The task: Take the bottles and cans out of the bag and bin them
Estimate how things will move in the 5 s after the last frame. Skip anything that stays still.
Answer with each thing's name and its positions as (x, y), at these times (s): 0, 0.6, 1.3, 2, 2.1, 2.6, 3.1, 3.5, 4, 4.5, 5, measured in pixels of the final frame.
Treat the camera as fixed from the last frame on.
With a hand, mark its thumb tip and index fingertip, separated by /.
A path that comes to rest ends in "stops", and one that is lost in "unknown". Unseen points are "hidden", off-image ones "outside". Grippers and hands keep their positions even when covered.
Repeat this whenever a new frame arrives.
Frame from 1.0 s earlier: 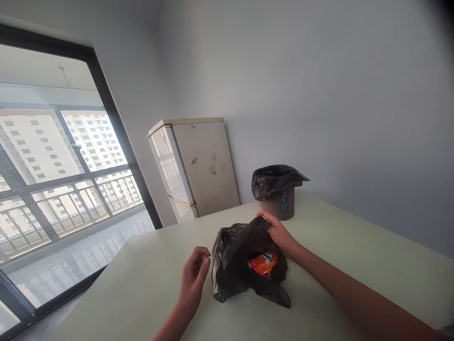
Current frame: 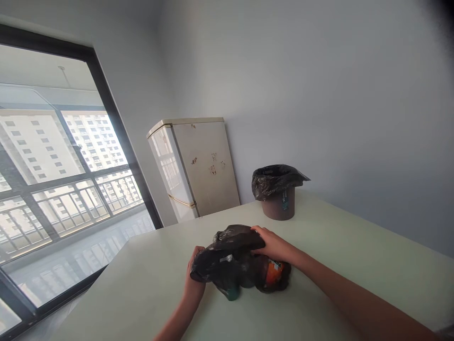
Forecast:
black plastic bag: (236, 259) (235, 262) (232, 260) (231, 265) (231, 265) (234, 269) (236, 269) (239, 268) (243, 272) stops
clear water bottle with teal cap: hidden hidden (238, 263) (238, 263) (238, 263) (238, 263) (238, 263) (238, 263) (245, 261) (248, 261) (251, 260)
orange soda can: (274, 273) (274, 273) (274, 273) (260, 279) (260, 279) (274, 285) stops
left hand: (211, 258)/(208, 260) (198, 251)/(195, 251) (218, 298)/(233, 289) (218, 266)/(222, 255) (218, 266)/(222, 255) (217, 267)/(222, 256) (216, 263)/(218, 254) (219, 267)/(220, 258) (214, 279)/(221, 270) stops
right hand: (253, 251)/(250, 233) (262, 235)/(265, 231) (250, 264)/(241, 261) (264, 308)/(245, 290) (267, 308)/(248, 292) (252, 261)/(249, 263) (250, 248)/(242, 245) (249, 257)/(238, 253) (254, 274)/(245, 263) (254, 291)/(237, 254) (254, 287)/(243, 267)

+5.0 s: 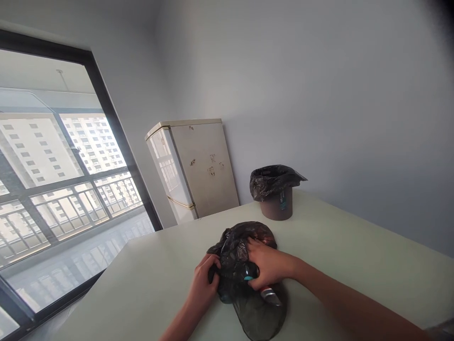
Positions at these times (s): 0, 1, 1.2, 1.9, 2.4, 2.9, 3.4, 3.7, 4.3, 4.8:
black plastic bag: (243, 271) (239, 266) (238, 265) (234, 257) (234, 255) (236, 257) (233, 254) (235, 257) (236, 269) (240, 266)
clear water bottle with teal cap: (245, 260) (241, 255) (241, 253) (241, 244) (243, 246) (246, 250) (241, 238) (240, 238) (248, 235) (233, 232)
left hand: (212, 280)/(219, 272) (213, 281)/(220, 273) (213, 281)/(220, 273) (212, 279)/(220, 272) (212, 280)/(220, 273) (213, 279)/(220, 272) (212, 281)/(220, 273) (212, 280)/(219, 273) (210, 279)/(218, 272) (197, 265)/(204, 248)
right hand: (252, 288)/(241, 267) (250, 270)/(253, 268) (251, 269)/(251, 265) (255, 251)/(245, 245) (257, 255)/(252, 248) (262, 260)/(247, 244) (251, 236)/(246, 231) (247, 238)/(248, 234) (269, 209)/(265, 209) (268, 211)/(264, 213)

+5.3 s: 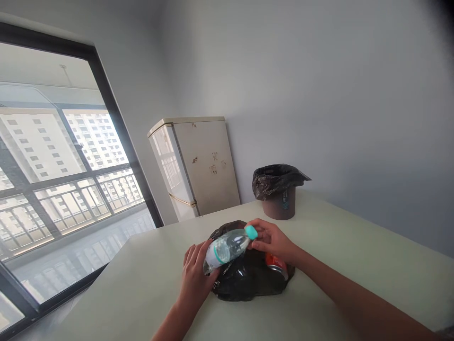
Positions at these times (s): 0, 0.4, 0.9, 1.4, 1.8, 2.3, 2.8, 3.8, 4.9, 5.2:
clear water bottle with teal cap: (226, 248) (170, 229) (147, 238) (144, 241) stops
orange soda can: (276, 261) (279, 262) (283, 264) (279, 255) (275, 250) (276, 244) (274, 240) (278, 241) (279, 245) (268, 256)
left hand: (215, 261)/(211, 243) (182, 239)/(172, 242) (160, 245)/(144, 250) (161, 250)/(146, 258) (162, 247)/(143, 255) (157, 239)/(133, 250) (158, 239)/(135, 244) (154, 239)/(133, 242) (170, 244)/(169, 244) (201, 259)/(202, 258)
right hand: (253, 249)/(246, 232) (249, 263)/(238, 246) (296, 290)/(280, 287) (288, 278)/(275, 269) (288, 273)/(266, 257) (279, 250)/(267, 255) (271, 252)/(272, 248) (273, 256)/(262, 227) (277, 230)/(252, 217) (269, 245)/(244, 219)

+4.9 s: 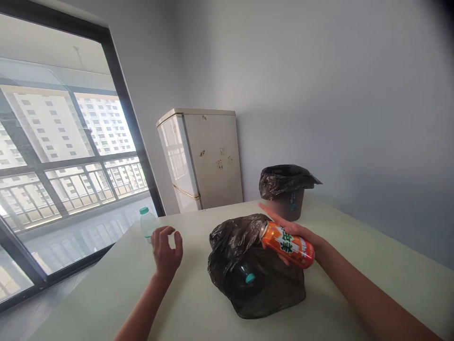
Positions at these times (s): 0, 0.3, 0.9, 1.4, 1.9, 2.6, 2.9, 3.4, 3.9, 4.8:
orange soda can: (287, 245) (275, 255) (246, 260) (245, 259) (243, 260) (192, 231) (187, 238) (182, 236) (178, 234) (177, 234)
left hand: (175, 233)/(174, 232) (204, 250)/(207, 250) (233, 275)/(238, 250) (232, 274)/(239, 258) (232, 273)/(233, 262) (193, 230)/(180, 222) (191, 231)/(180, 225) (187, 234)/(176, 226) (183, 234)/(174, 233) (184, 234)/(174, 232)
right hand: (286, 230)/(259, 214) (277, 244)/(251, 216) (253, 290)/(240, 247) (250, 288)/(237, 244) (251, 293)/(235, 242) (245, 276)/(235, 240) (247, 278)/(236, 248) (247, 280)/(235, 253) stops

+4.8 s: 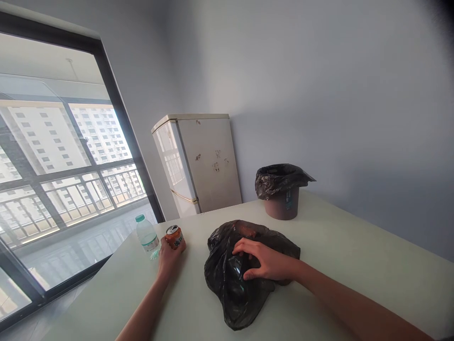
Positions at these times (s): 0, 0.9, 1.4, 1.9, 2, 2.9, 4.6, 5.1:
black plastic bag: (243, 271) (243, 271) (245, 271) (246, 272) (246, 274) (248, 280) (249, 288) (250, 289)
left hand: (183, 240)/(172, 238) (184, 237)/(169, 230) (191, 240)/(195, 238) (217, 273)/(230, 260) (219, 273)/(230, 255) (217, 262)/(209, 276) unknown
right hand: (245, 283)/(233, 257) (251, 235)/(249, 235) (252, 239)/(250, 238) (246, 240)/(248, 248) (248, 241)/(248, 242) (248, 242)/(249, 249) (251, 284)/(248, 295) (255, 287)/(258, 295)

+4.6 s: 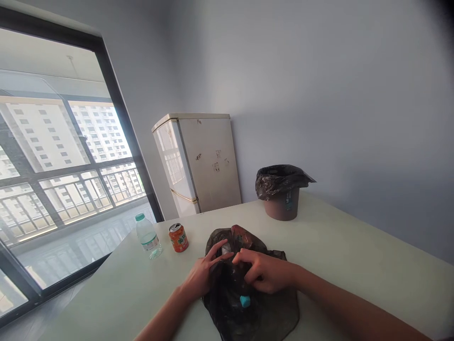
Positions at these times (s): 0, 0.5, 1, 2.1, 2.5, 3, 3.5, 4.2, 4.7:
black plastic bag: (250, 288) (251, 290) (248, 289) (245, 290) (245, 291) (242, 292) (241, 291) (236, 283) (238, 275)
clear water bottle with teal cap: (238, 280) hidden hidden hidden hidden hidden hidden (240, 261) (238, 245)
right hand: (251, 284)/(248, 295) (256, 287)/(258, 295) (261, 296)/(240, 291) (254, 291)/(235, 272) (246, 268)/(248, 269) (255, 293)/(231, 271) (254, 290)/(242, 272) (255, 276)/(245, 265) (254, 249)/(251, 237)

